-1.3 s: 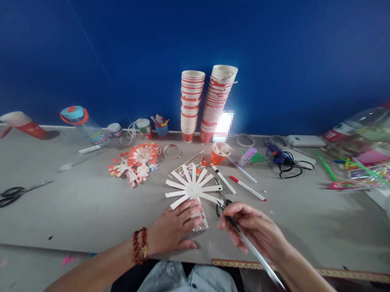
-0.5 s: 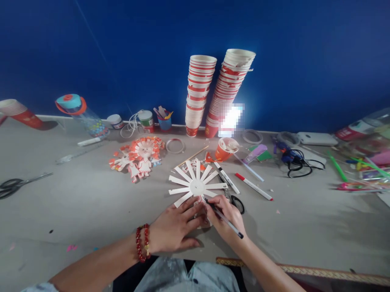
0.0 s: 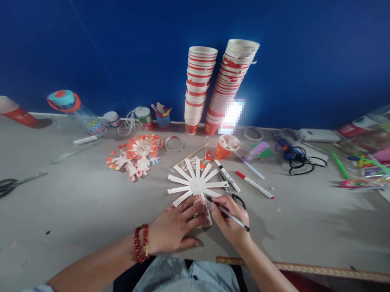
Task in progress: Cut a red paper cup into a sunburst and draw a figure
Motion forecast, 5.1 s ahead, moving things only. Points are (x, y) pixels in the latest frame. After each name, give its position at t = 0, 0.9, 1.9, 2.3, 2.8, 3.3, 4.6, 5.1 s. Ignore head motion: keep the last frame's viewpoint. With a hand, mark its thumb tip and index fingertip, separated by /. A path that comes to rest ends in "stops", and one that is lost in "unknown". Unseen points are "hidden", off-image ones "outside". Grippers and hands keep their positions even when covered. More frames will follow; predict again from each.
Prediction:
black and clear pen: (227, 213) (223, 209) (226, 211) (228, 211) (228, 214) (229, 217) stops
left hand: (200, 246)/(208, 218) (200, 246)/(208, 217) (200, 247)/(207, 217) (200, 246)/(207, 216) (201, 245)/(208, 214) (202, 248)/(209, 210) stops
right hand: (214, 204)/(213, 203) (213, 203)/(210, 203) (214, 203)/(213, 207) (216, 204)/(215, 209) (217, 207)/(215, 211) (217, 209)/(216, 213) stops

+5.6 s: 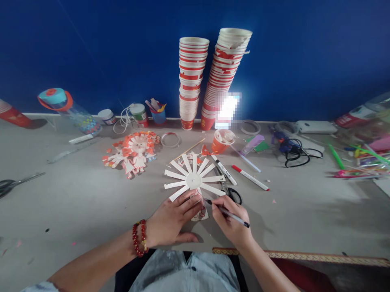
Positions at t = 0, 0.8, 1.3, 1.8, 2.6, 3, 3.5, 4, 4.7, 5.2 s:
black and clear pen: (227, 213) (225, 219) (225, 223) (231, 218) (224, 211) (223, 212) (222, 211) (224, 213) (227, 215) (229, 218)
right hand: (214, 206)/(213, 208) (214, 209)/(212, 214) (214, 211)/(213, 217) (218, 208)/(216, 210) (213, 204)/(212, 205) (212, 204)/(211, 206) (211, 204)/(210, 206) (213, 206)/(212, 212) (215, 209)/(216, 216) (217, 211)/(217, 217)

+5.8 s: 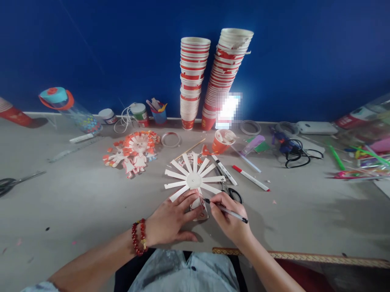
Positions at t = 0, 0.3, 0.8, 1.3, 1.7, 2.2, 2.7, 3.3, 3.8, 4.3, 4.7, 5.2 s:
black and clear pen: (225, 210) (223, 208) (222, 211) (225, 214) (226, 215) (226, 215) (228, 215) (232, 217) (233, 218) (230, 220) (228, 219) (232, 217)
right hand: (214, 203)/(212, 207) (212, 202)/(211, 207) (211, 204)/(210, 208) (214, 207)/(213, 211) (214, 208)/(214, 213) (215, 208)/(214, 213) (216, 208)/(215, 214) (219, 210)/(218, 214) (219, 212)/(218, 215) (215, 215)/(215, 219) (215, 214)/(214, 219) (218, 212)/(217, 216)

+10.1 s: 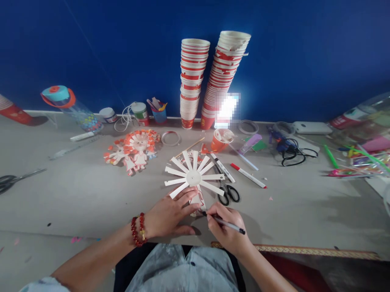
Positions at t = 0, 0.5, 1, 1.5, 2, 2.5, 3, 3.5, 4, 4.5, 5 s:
black and clear pen: (223, 222) (226, 222) (231, 217) (226, 219) (228, 217) (229, 218) (233, 219) (221, 226) (218, 228) (218, 226) (222, 211)
left hand: (196, 235)/(201, 207) (195, 235)/(203, 208) (195, 236)/(201, 209) (195, 237)/(201, 209) (195, 236)/(201, 209) (195, 234)/(201, 208) (195, 230)/(201, 209) (193, 224)/(201, 205) (190, 229)/(199, 206) (183, 233)/(199, 213) (181, 236)/(197, 213)
right hand: (211, 215)/(211, 221) (213, 216)/(213, 222) (217, 212)/(217, 217) (213, 214)/(214, 221) (215, 212)/(217, 218) (216, 213)/(216, 219) (218, 213)/(216, 216) (210, 212)/(203, 204) (209, 213)/(200, 207) (210, 214)/(202, 208) (209, 208)/(206, 211)

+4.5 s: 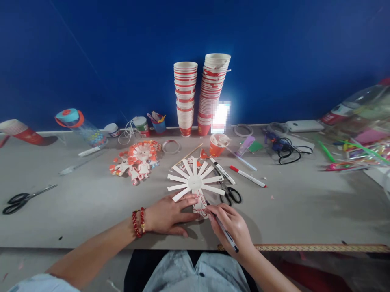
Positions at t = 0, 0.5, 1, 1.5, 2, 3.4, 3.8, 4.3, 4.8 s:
black and clear pen: (222, 227) (225, 212) (223, 214) (222, 216) (224, 219) (223, 221) (226, 218) (217, 225) (226, 222)
left hand: (189, 238)/(203, 217) (188, 241)/(201, 217) (188, 240)/(201, 217) (188, 243)/(201, 217) (188, 241)/(201, 217) (184, 221)/(203, 215) (184, 221)/(202, 215) (185, 222)/(202, 213) (185, 217)/(202, 208)
right hand: (214, 215)/(205, 211) (212, 210)/(209, 214) (211, 211)/(209, 215) (211, 213)/(209, 217) (211, 217)/(211, 222) (211, 218)/(209, 223) (212, 214)/(211, 217) (208, 209)/(199, 206) (211, 212)/(201, 207)

